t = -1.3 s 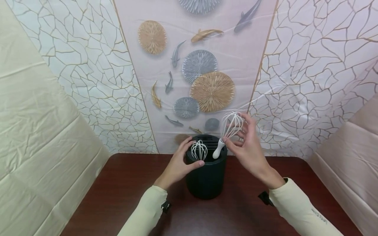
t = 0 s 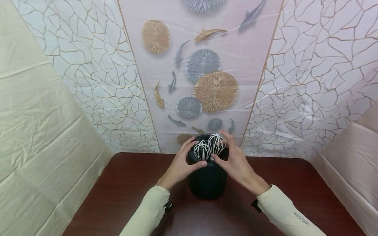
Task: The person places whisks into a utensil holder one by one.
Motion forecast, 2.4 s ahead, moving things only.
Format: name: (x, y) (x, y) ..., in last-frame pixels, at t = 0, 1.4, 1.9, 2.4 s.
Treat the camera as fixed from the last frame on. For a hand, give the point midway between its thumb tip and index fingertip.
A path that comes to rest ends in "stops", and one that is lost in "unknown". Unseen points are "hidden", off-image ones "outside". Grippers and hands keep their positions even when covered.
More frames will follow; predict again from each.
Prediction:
right hand: (219, 143) (217, 148) (218, 148) (225, 150)

